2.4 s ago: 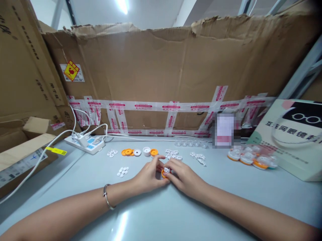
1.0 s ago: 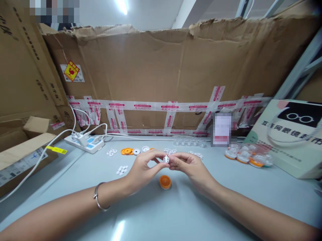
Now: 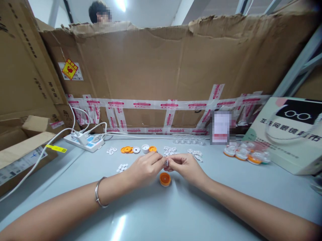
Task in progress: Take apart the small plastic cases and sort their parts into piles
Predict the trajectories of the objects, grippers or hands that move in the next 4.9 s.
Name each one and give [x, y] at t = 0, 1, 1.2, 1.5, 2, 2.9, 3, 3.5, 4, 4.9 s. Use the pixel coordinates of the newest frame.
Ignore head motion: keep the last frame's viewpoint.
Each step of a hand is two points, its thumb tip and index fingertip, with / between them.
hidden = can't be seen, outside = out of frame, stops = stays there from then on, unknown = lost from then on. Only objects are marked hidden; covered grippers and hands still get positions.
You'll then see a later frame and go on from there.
white plastic lens holder stem: [167, 163] [165, 161] [165, 159] [165, 159] [158, 153] [162, 152] [164, 153] [165, 158] [165, 161] [165, 160]
small white lens basket cover: [167, 163] [167, 160] [167, 159] [168, 159] [177, 150] hidden hidden hidden hidden hidden
left hand: [161, 163]/[167, 163] [165, 165]/[167, 160] [166, 163]/[166, 159] [165, 163]/[166, 159] [162, 158]/[160, 155] [162, 154]/[167, 149] [164, 156]/[167, 149] [163, 158]/[167, 157] [163, 161]/[166, 161] [165, 163]/[167, 160]
right hand: [165, 161]/[160, 163] [165, 158]/[167, 164] [166, 159]/[168, 163] [166, 160]/[171, 163] [176, 148]/[179, 153] [175, 151]/[175, 148] [172, 155]/[173, 151] [167, 156]/[163, 160] [166, 159]/[163, 160] [168, 157]/[166, 160]

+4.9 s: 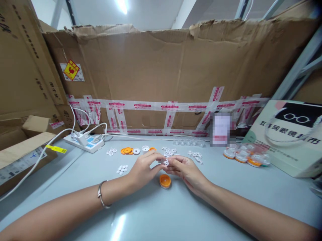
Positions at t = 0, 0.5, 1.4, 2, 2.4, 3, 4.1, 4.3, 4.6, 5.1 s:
orange plastic cap: [165, 181] [165, 181] [165, 181] [165, 181] [165, 181] [165, 181] [165, 181] [165, 180] [165, 181] [171, 166]
white plastic lens holder stem: [166, 162] [165, 161] [161, 153] [161, 154] [164, 155] [167, 156] hidden hidden hidden hidden
left hand: [165, 164]/[168, 161] [165, 165]/[166, 160] [159, 156]/[165, 154] [162, 158]/[163, 152] [164, 159]/[165, 152] [166, 163]/[166, 154] [160, 177]/[166, 168] [164, 194]/[165, 174] [166, 192]/[163, 179] [167, 196]/[167, 179]
right hand: [168, 159]/[167, 162] [166, 161]/[168, 162] [185, 144]/[187, 145] [175, 152]/[178, 151] [168, 156]/[166, 153] [172, 155]/[170, 152] [184, 152]/[187, 153] [171, 187]/[170, 172] [166, 190]/[167, 182] [172, 170]/[171, 168]

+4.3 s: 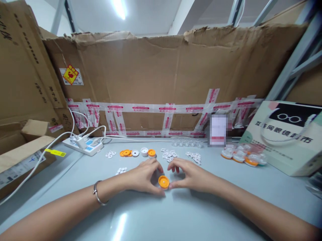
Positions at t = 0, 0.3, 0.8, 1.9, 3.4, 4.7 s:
orange plastic cap: [164, 181] [164, 182] [168, 167] [144, 160] stops
left hand: [163, 195]/[163, 175] [164, 193]/[161, 180] [165, 197]/[165, 180] [143, 161]/[144, 162] [163, 187]/[164, 185] [125, 166]/[127, 169]
right hand: [169, 188]/[168, 173] [164, 191]/[165, 183] [170, 171]/[168, 169] [170, 166]/[165, 163] [168, 194]/[164, 184] [166, 193]/[165, 184]

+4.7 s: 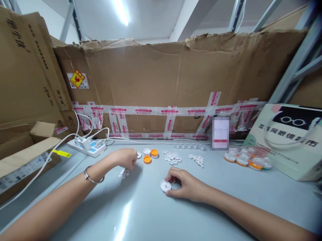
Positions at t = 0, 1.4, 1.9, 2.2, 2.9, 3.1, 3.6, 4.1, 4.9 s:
left hand: [128, 167]/[131, 170] [166, 189]/[165, 188] [153, 171]/[154, 174] [128, 167]/[127, 171] [162, 181]/[161, 178] [163, 182]/[163, 182] [163, 180]/[160, 182] [162, 182]/[159, 185] [109, 165]/[109, 166]
right hand: [169, 195]/[168, 186] [164, 194]/[167, 186] [164, 194]/[164, 185] [164, 194]/[164, 185] [165, 191]/[164, 184] [165, 190]/[164, 184] [165, 188]/[164, 184] [166, 187]/[166, 185] [166, 190]/[163, 182]

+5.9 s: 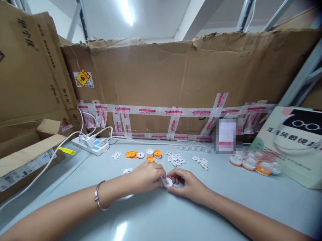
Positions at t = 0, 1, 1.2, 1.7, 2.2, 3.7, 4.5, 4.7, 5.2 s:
white round plastic disc: [168, 182] [133, 152] stops
small white ring gear: hidden [167, 184] [167, 184] [167, 183] [159, 171] [111, 140] hidden hidden hidden
small plastic case with orange and white base: hidden hidden hidden hidden hidden [230, 176] [175, 179] [170, 177] [169, 175]
clear plastic cup: hidden hidden hidden hidden hidden [230, 171] [176, 174] [171, 173] [170, 172]
left hand: [163, 187]/[164, 181] [129, 152]/[130, 155] [131, 153]/[131, 155] [162, 182]/[169, 180] [157, 170]/[156, 173] [108, 142]/[111, 140] [168, 195]/[165, 177] [176, 191]/[165, 178] [175, 186]/[165, 177]
right hand: [169, 189]/[167, 181] [169, 178]/[168, 170] [171, 172]/[170, 170] [185, 156]/[185, 160] [227, 153]/[231, 151] [222, 166]/[216, 159] [172, 184]/[174, 177] [166, 180]/[170, 173] [166, 178]/[175, 174]

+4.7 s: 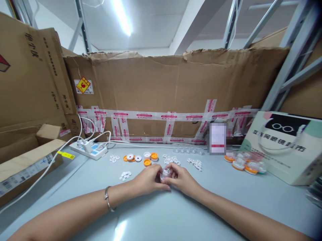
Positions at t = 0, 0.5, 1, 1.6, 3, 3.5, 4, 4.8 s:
clear plastic cup: [167, 173] [165, 173] [167, 176] [165, 174] [163, 172] [165, 171] [168, 165] [168, 146]
left hand: [172, 190]/[162, 178] [171, 186]/[161, 178] [166, 186]/[165, 182] [166, 183]/[163, 179] [167, 182]/[161, 177] [167, 183]/[162, 177] [168, 184]/[162, 177] [167, 186]/[161, 177]
right hand: [162, 180]/[166, 174] [162, 178]/[170, 175] [165, 182]/[169, 179] [164, 178]/[160, 175] [165, 177]/[162, 169] [164, 176]/[163, 165] [167, 170]/[166, 162] [168, 150]/[165, 146]

